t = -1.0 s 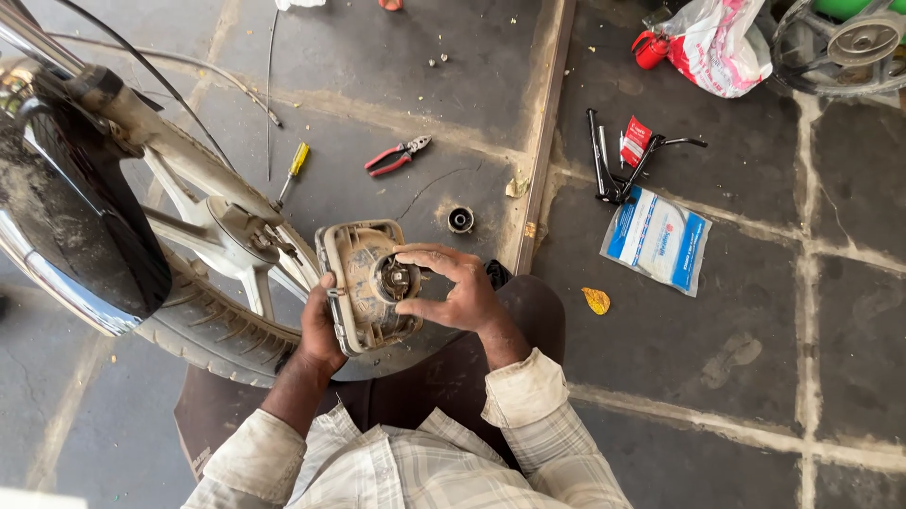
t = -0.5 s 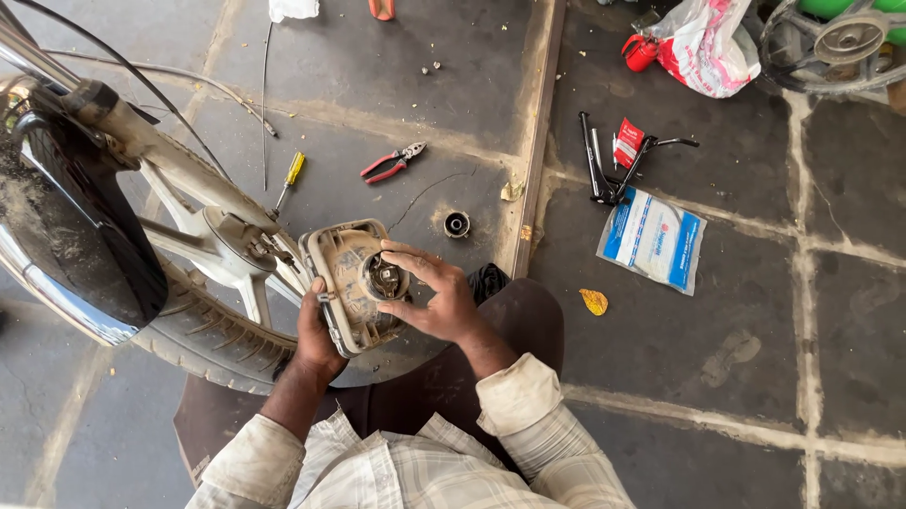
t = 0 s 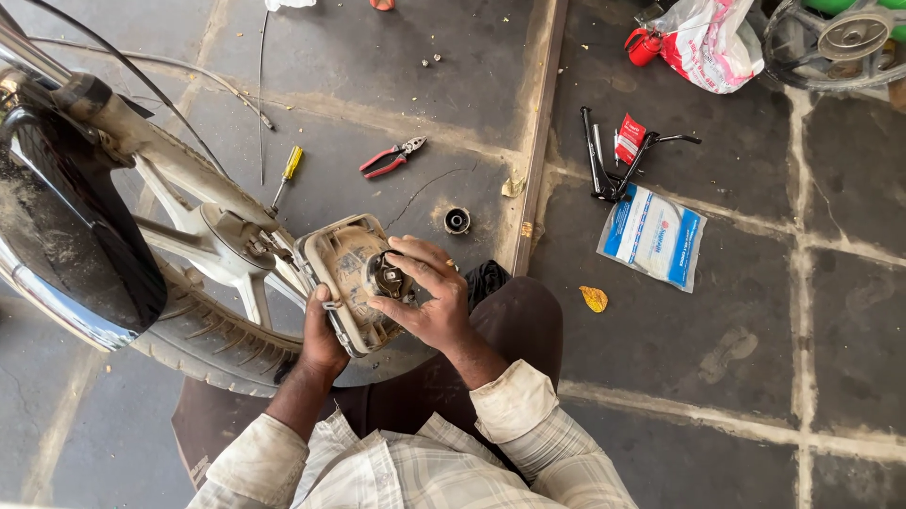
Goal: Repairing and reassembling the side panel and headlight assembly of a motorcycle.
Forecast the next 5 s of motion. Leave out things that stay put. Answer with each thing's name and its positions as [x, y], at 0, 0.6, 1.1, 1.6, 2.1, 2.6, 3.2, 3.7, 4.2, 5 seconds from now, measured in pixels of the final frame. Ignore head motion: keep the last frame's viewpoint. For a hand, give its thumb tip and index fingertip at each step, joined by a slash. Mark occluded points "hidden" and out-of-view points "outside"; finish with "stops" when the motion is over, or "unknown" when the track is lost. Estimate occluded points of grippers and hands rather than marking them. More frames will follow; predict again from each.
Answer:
rectangular motorcycle headlight assembly: [351, 284] [354, 283] [360, 291] [355, 289] [363, 291] [363, 299] [378, 302] [390, 302] [383, 288] [339, 240]
halogen headlight bulb: [388, 277] [389, 272] [403, 290] [417, 285] [450, 261] [559, 228] hidden hidden hidden hidden
left hand: [318, 288]/[347, 271] [323, 285]/[356, 267] [330, 301]/[357, 273] [340, 309]/[333, 268] [326, 302]/[343, 272] [318, 302]/[357, 281] [330, 297]/[367, 281] [338, 295]/[374, 284] [331, 301]/[362, 257] [316, 239]/[308, 233]
right hand: [372, 302]/[389, 255] [396, 296]/[410, 286] [411, 294]/[412, 274] [428, 289]/[429, 278] [476, 259]/[467, 247] [568, 245]/[567, 235] [562, 340]/[555, 342] [561, 299]/[556, 300] [582, 295]/[582, 293] [406, 272]/[415, 266]

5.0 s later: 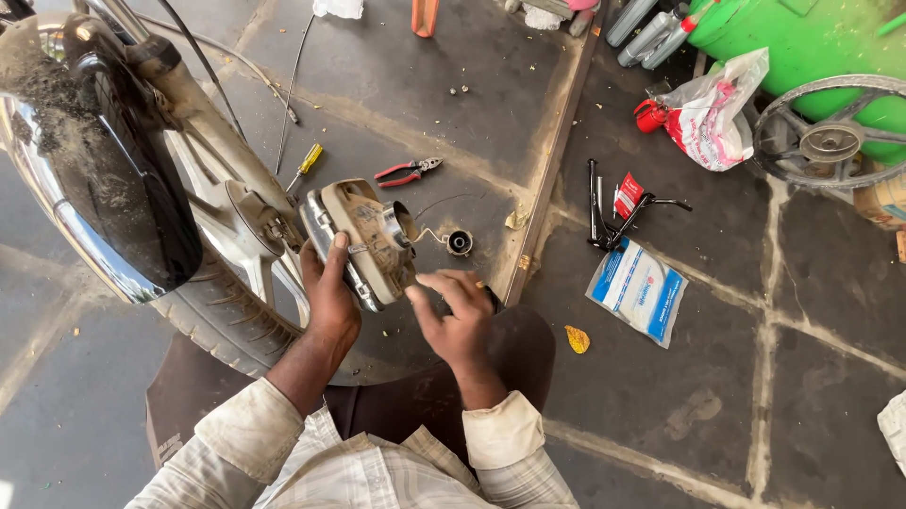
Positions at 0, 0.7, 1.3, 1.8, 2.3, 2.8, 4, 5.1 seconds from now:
rectangular motorcycle headlight assembly: [360, 243] [397, 232] [426, 211] [405, 233] [408, 241] [409, 243] [418, 247] [408, 252]
left hand: [341, 238]/[328, 231] [381, 254]/[339, 225] [368, 244]/[353, 232] [410, 270]/[338, 190] [396, 262]/[344, 200] [377, 243]/[352, 204] [406, 255]/[368, 198] [360, 226]/[352, 206]
right hand: [425, 285]/[434, 280] [415, 278]/[437, 244] [462, 256]/[452, 230] [454, 274]/[440, 238] [460, 281]/[445, 239] [459, 283]/[446, 241] [477, 275]/[448, 248] [454, 303]/[455, 259]

